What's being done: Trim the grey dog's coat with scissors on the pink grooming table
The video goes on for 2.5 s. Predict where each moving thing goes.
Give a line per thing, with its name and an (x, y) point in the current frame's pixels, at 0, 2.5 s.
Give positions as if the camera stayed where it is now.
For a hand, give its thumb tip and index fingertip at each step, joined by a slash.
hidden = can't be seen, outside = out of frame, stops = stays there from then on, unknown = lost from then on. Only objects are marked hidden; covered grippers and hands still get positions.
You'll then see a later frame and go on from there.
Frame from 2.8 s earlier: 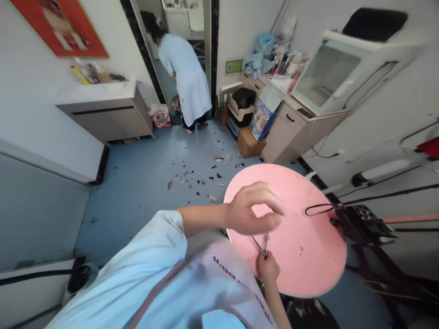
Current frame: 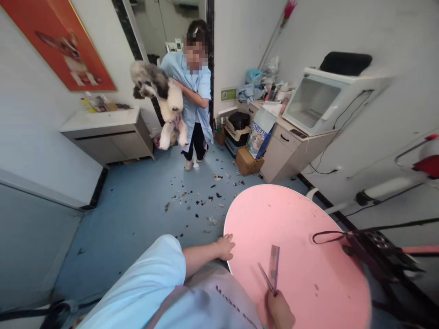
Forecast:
steel grooming scissors: (268, 280) (291, 304)
purple metal comb: (274, 265) (293, 279)
right hand: (271, 289)/(271, 297) (284, 290)/(274, 297)

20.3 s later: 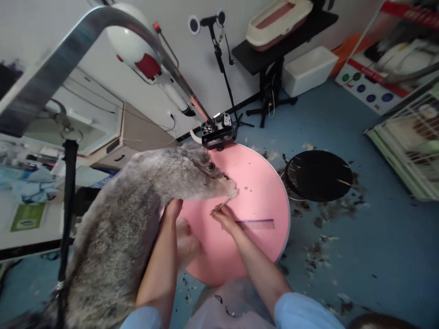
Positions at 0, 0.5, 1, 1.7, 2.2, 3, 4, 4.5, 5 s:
steel grooming scissors: (222, 206) (219, 204) (217, 202) (214, 213) (212, 214) (219, 209) (224, 206) (229, 205) (230, 200)
fluffy grey dog: hidden hidden hidden (145, 222) (143, 219) (145, 219) (146, 214) (150, 211) (155, 207)

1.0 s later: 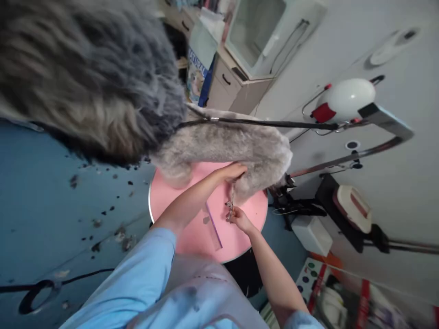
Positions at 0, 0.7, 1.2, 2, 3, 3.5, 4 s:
steel grooming scissors: (231, 201) (228, 204) (228, 203) (227, 204) (224, 205) (225, 209) (228, 208)
right hand: (227, 221)/(227, 212) (223, 212)/(226, 205) (223, 211)/(226, 202) (222, 212)/(226, 207) (220, 217)/(222, 214) (222, 222)/(225, 218) (225, 221)/(227, 217)

